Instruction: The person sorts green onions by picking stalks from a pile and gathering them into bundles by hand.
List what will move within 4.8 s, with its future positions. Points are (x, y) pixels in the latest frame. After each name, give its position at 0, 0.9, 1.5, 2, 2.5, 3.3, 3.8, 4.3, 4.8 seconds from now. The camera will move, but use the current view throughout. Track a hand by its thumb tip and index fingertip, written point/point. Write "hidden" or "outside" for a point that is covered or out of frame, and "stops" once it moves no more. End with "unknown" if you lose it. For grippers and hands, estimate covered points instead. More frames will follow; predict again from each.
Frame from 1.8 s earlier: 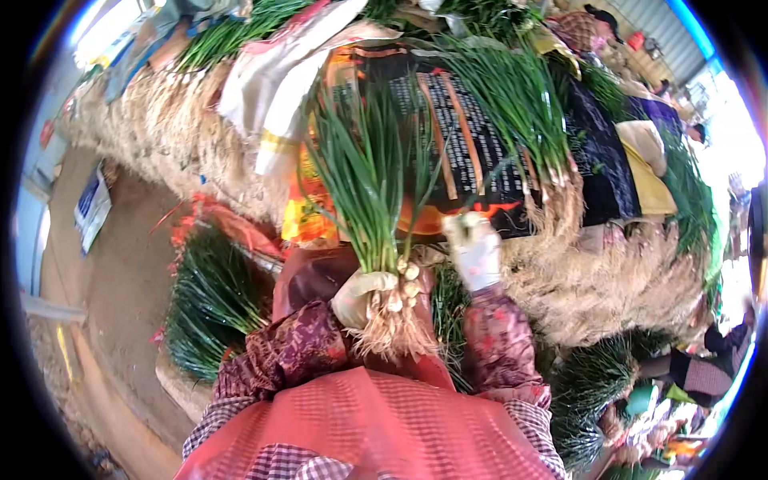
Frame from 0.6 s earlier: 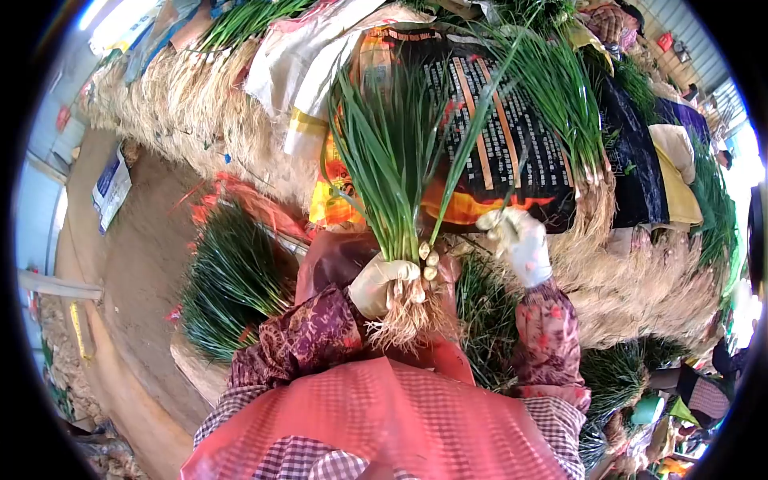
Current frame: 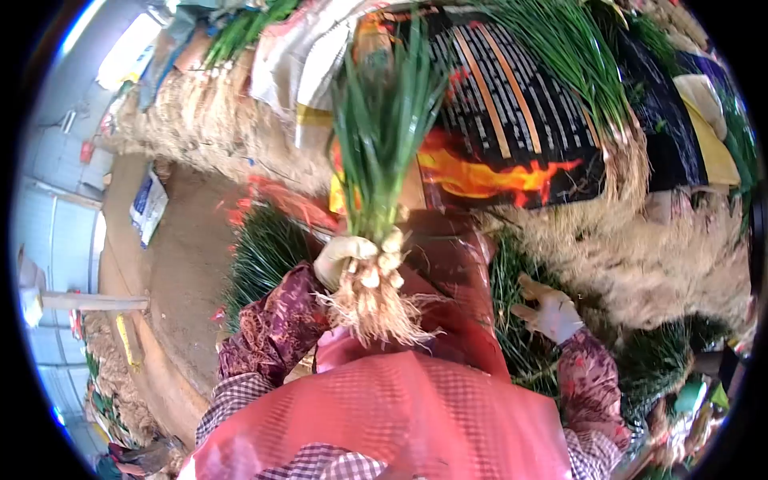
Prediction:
bundle of green onions: (378, 180) (202, 247) outside hidden hidden hidden hidden hidden hidden
bundle of green onions: hidden hidden hidden hidden (515, 151) (487, 165) (465, 176) (493, 178) (435, 140)
left hand: (370, 252)/(405, 217) (216, 315)/(213, 285) (314, 297)/(297, 302) (289, 235)/(291, 229) (526, 217)/(530, 218) (490, 264)/(501, 266) (469, 268)/(486, 260) (493, 266)/(500, 245) (494, 220)/(508, 232)
right hand: (513, 321)/(520, 286) (517, 274)/(515, 265) (534, 305)/(537, 298) (607, 156)/(613, 151) (523, 196)/(527, 202) (481, 215)/(465, 209) (541, 271)/(547, 277) (562, 261)/(562, 255) (604, 121)/(611, 127)

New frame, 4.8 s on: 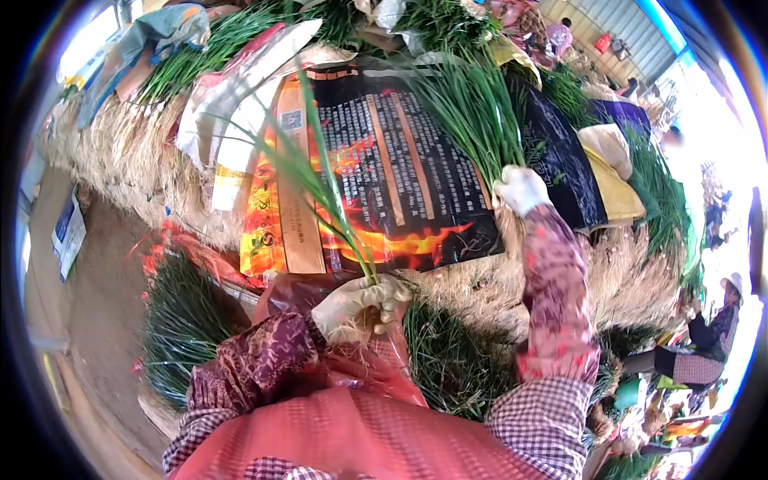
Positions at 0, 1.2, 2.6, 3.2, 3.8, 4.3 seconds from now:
bundle of green onions: (336, 216) (381, 251) (379, 238) (387, 236) (353, 234) (365, 224)
left hand: (386, 286)/(400, 294) (373, 300)/(391, 307) (395, 290)/(404, 289) (388, 307)/(400, 311) (369, 299)/(379, 302) (407, 291)/(420, 283)
right hand: (497, 184)/(504, 188) (405, 305)/(393, 302) (398, 325)/(395, 314) (401, 275)/(396, 274) (452, 341)/(459, 346) (476, 204)/(479, 213)

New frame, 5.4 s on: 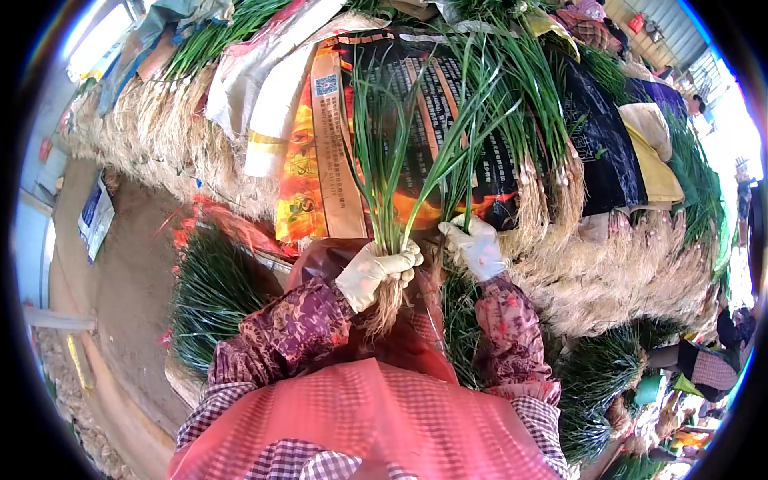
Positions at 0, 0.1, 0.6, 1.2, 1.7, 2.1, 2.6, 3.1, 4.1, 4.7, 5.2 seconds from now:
bundle of green onions: (391, 198) (386, 201) (387, 201) (392, 208) (379, 174) (383, 182) (389, 194) (319, 181) (389, 192) (355, 180) (380, 181)
left hand: (414, 260)/(418, 252) (414, 257)/(416, 252) (407, 256)/(414, 256) (397, 279)/(412, 280) (400, 264)/(408, 266) (429, 249)/(440, 244) (416, 268)/(426, 266) (394, 257)/(405, 266) (435, 275)/(438, 262) (408, 238)/(409, 228) (421, 256)/(423, 245)
right hand: (447, 227)/(449, 228) (445, 227)/(445, 230) (400, 234)/(422, 217) (433, 262)/(437, 232) (532, 229)/(533, 227) (474, 195)/(476, 180) (429, 236)/(427, 228) (377, 227)/(383, 220) (509, 230)/(489, 202) (496, 142)/(513, 143) (437, 204)/(440, 210)

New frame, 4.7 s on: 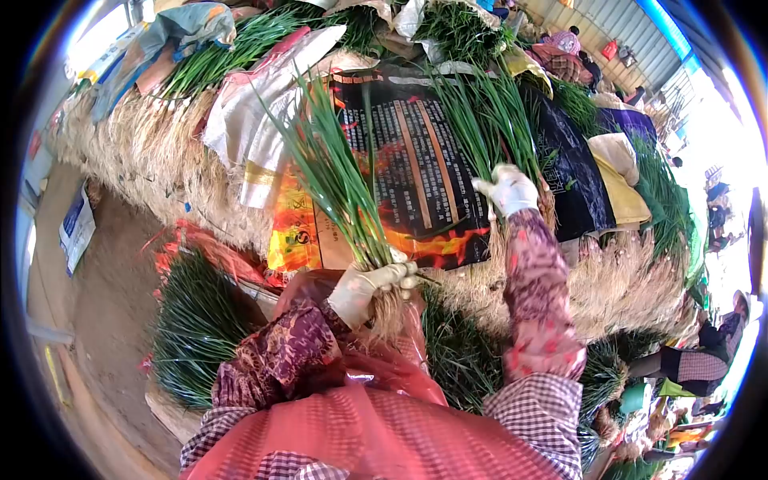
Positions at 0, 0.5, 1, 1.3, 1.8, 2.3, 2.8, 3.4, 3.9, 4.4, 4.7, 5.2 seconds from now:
bundle of green onions: (354, 216) (372, 217) (355, 224) (331, 224) (320, 226) (293, 227) (304, 226) (361, 227) (368, 239) (384, 238) (363, 238) (372, 239)
left hand: (401, 268)/(402, 259) (411, 285)/(412, 274) (374, 283)/(387, 258) (354, 273)/(365, 257) (337, 267)/(343, 258) (305, 266)/(315, 260) (314, 273)/(325, 264) (396, 287)/(397, 281) (399, 288)/(401, 276) (418, 289)/(420, 285) (395, 287)/(396, 276) (401, 289)/(402, 283)
right hand: (475, 182)/(490, 182) (423, 238)/(425, 243) (404, 309)/(396, 285) (442, 340)/(448, 320) (434, 329)/(432, 305) (397, 304)/(396, 283) (471, 334)/(470, 329) (400, 257)/(403, 254) (480, 214)/(486, 225) (422, 265)/(432, 266) (451, 310)/(454, 313) (404, 260)/(399, 268)

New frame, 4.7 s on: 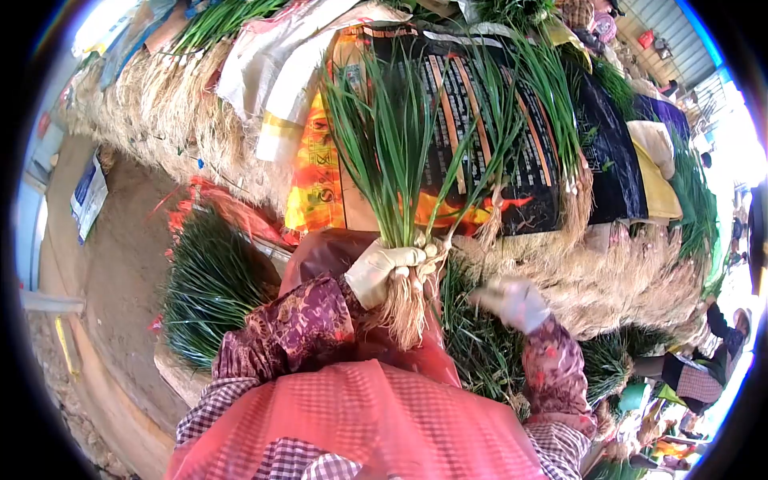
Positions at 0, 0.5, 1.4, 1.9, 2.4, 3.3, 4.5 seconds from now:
bundle of green onions: (394, 198) (403, 199) (401, 181) (389, 200) (398, 198) (368, 171) (359, 183)
loose pile of green onions: (557, 120) (557, 120) (557, 120) (557, 120) (557, 120) (546, 93) (496, 122)
left hand: (425, 256)/(427, 243) (431, 258)/(432, 251) (437, 236)/(437, 229) (411, 267)/(418, 257) (415, 270)/(428, 263) (403, 247)/(407, 234) (395, 244)/(396, 234)
right hand: (481, 285)/(482, 287) (436, 226)/(430, 234) (455, 217)/(471, 179) (451, 225)/(450, 219) (458, 258)/(459, 256) (559, 170)/(575, 133) (426, 207)/(448, 207)

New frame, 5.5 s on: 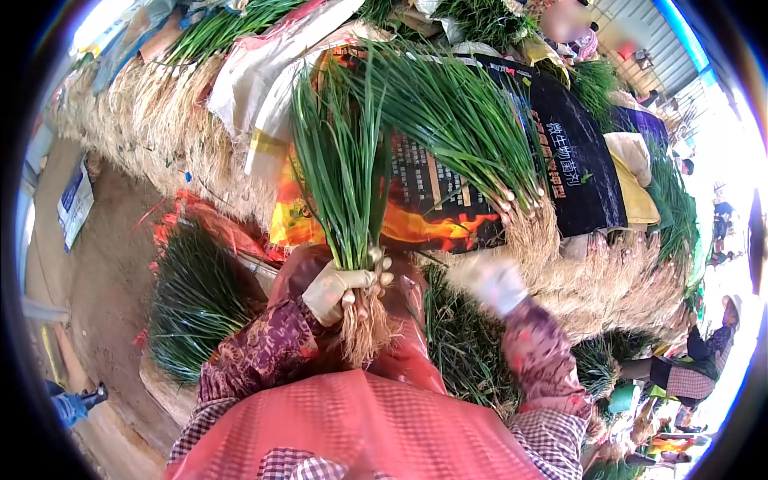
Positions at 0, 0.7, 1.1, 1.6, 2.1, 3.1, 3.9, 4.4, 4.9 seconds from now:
bundle of green onions: (348, 210) (353, 210) (342, 212) (355, 203) (327, 205) (348, 204) (360, 205) (355, 206) (337, 206)
left hand: (372, 282)/(379, 256) (385, 266)/(391, 257) (367, 268)/(376, 262) (384, 258)/(394, 252) (353, 276)/(359, 262) (373, 264)/(386, 246) (378, 263)/(393, 252) (366, 264)/(386, 244) (335, 258)/(368, 235)
right hand: (465, 255)/(472, 254) (392, 236)/(391, 239) (429, 276)/(439, 276) (410, 221)/(411, 227) (438, 264)/(441, 271) (480, 222)/(491, 219) (426, 218)/(421, 218) (452, 309)/(460, 284) (430, 251)/(438, 209)

